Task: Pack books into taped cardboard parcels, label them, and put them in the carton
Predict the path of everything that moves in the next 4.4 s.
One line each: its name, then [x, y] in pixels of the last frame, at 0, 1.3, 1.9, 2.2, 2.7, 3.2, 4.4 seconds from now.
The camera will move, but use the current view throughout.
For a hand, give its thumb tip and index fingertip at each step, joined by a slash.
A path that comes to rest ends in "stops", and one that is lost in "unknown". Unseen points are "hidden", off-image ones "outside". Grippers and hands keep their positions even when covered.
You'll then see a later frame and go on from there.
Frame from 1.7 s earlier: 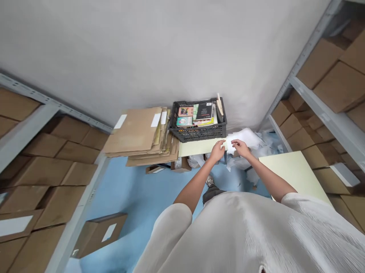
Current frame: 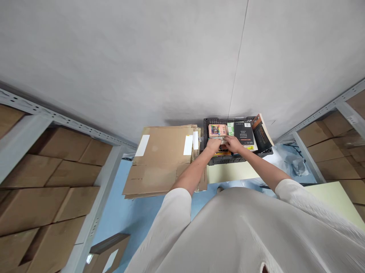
small teal and white book: [221, 140] [326, 186] [354, 229] [347, 223] [336, 213] [331, 214] [336, 207]
left hand: [218, 147]/[219, 143] [318, 186]/[319, 183] [345, 220]/[344, 220] [340, 214]/[339, 215] [327, 211]/[326, 211] [320, 208]/[324, 209] [329, 210]/[330, 205]
right hand: [227, 143]/[222, 139] [336, 197]/[332, 188] [360, 241]/[357, 233] [349, 234]/[345, 229] [341, 231]/[336, 222] [326, 224]/[325, 218] [340, 214]/[331, 209]

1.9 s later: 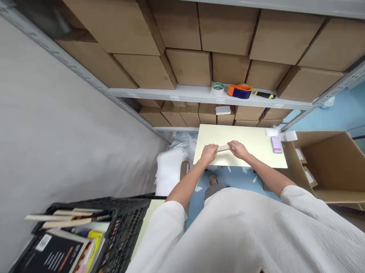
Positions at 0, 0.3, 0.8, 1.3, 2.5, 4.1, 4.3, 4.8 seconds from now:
small teal and white book: [223, 148] [222, 144] [220, 141] [221, 143] [216, 140] [215, 143] [213, 144] [213, 145]
left hand: [217, 151]/[218, 149] [216, 146]/[218, 146] [217, 148]/[218, 148] [216, 149]/[219, 145] [217, 146]/[216, 141] unknown
right hand: [230, 148]/[227, 145] [229, 146]/[227, 145] [230, 145]/[226, 143] [226, 151]/[225, 147] [220, 141]/[217, 143] [219, 144]/[217, 144] [218, 148]/[216, 147] [220, 158]/[217, 151]

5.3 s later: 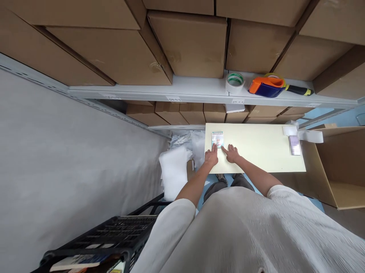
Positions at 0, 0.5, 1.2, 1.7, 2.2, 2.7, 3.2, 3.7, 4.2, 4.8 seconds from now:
small teal and white book: [217, 140] [213, 132] stops
black and yellow utility knife: [299, 90] [299, 90] [299, 90] [299, 90] [296, 89] [308, 108] [289, 149] [287, 150] [292, 153] [292, 153]
left hand: [216, 157]/[217, 145] [215, 152]/[213, 137] [222, 156]/[226, 145] [238, 154]/[239, 144] [259, 150]/[259, 141] [260, 151]/[260, 144] [261, 157]/[262, 151] [258, 156]/[259, 152] [254, 150]/[255, 145] [242, 151]/[244, 146]
right hand: [228, 157]/[222, 146] [222, 152]/[218, 138] [232, 157]/[233, 145] [292, 122]/[287, 116] [295, 94]/[292, 89] [301, 116]/[300, 110] [285, 153]/[285, 151] [283, 152]/[282, 151] [288, 111]/[285, 104] [271, 92]/[268, 86]

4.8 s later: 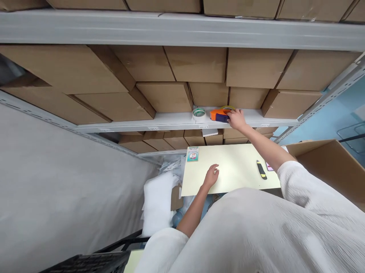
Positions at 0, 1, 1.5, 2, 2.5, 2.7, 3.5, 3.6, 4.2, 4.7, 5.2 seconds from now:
orange and blue tape dispenser: [221, 114] [246, 162] [251, 168] stops
left hand: [217, 170]/[219, 166] [225, 174]/[229, 171] [227, 177]/[229, 174] [228, 176]/[230, 172] [223, 179]/[224, 174] [214, 190]/[214, 184] [167, 226]/[166, 217] [164, 225]/[162, 216] [156, 201]/[154, 197] [162, 196]/[160, 193] [162, 196]/[160, 192]
right hand: [227, 119]/[226, 115] [244, 168]/[246, 166] [249, 174]/[250, 171] [249, 171]/[251, 169] [239, 165]/[239, 163] [227, 173]/[227, 171] [172, 203]/[173, 200] [169, 201]/[170, 198] [164, 182]/[164, 180] stops

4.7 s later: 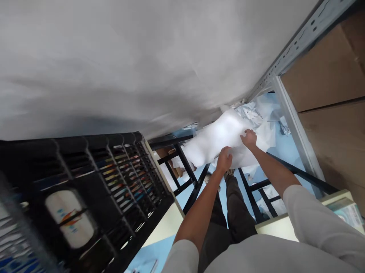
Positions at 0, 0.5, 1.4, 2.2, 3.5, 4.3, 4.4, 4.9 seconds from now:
small teal and white book: [345, 216] [345, 216] [345, 216] [345, 216] [345, 216] [345, 216] [345, 216] [330, 206]
white foam wrapping sheet: [220, 136] [221, 138] [267, 177] [294, 231] [274, 211] [273, 214] stops
left hand: [230, 154]/[232, 147] [230, 152]/[232, 146] [258, 207]/[269, 199] [294, 264]/[301, 249] [273, 241]/[291, 233] [275, 232]/[292, 229] [277, 234]/[293, 229] [270, 225]/[291, 227]
right hand: [241, 135]/[244, 133] [240, 132]/[241, 132] [292, 201]/[296, 184] outside/[318, 267] [294, 266]/[294, 252] [315, 225]/[313, 218] [317, 212]/[316, 210] [309, 196]/[313, 201]

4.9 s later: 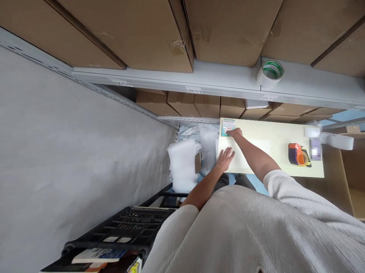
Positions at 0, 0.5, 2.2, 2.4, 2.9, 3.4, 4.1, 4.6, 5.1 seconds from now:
small teal and white book: [228, 127] [229, 128] [251, 153] [252, 154] [253, 154] [253, 150] [246, 149] [237, 151] [246, 150]
white foam wrapping sheet: [244, 155] [244, 155] [244, 155] [247, 154] [248, 150] [244, 149] [239, 148] [234, 148] [242, 147]
left hand: [226, 163]/[235, 152] [226, 163]/[234, 152] [245, 162]/[246, 150] [245, 162]/[246, 150] [246, 163]/[246, 150] [246, 160]/[251, 152] [248, 156]/[242, 150] [232, 156]/[227, 148] [240, 158]/[239, 149]
right hand: [225, 132]/[234, 130] [232, 129]/[235, 128] [254, 159]/[254, 153] [263, 156]/[266, 153] [257, 157]/[258, 151] [254, 160]/[249, 155] [252, 146]/[246, 153] [240, 153]/[238, 153] [247, 155]/[246, 153]

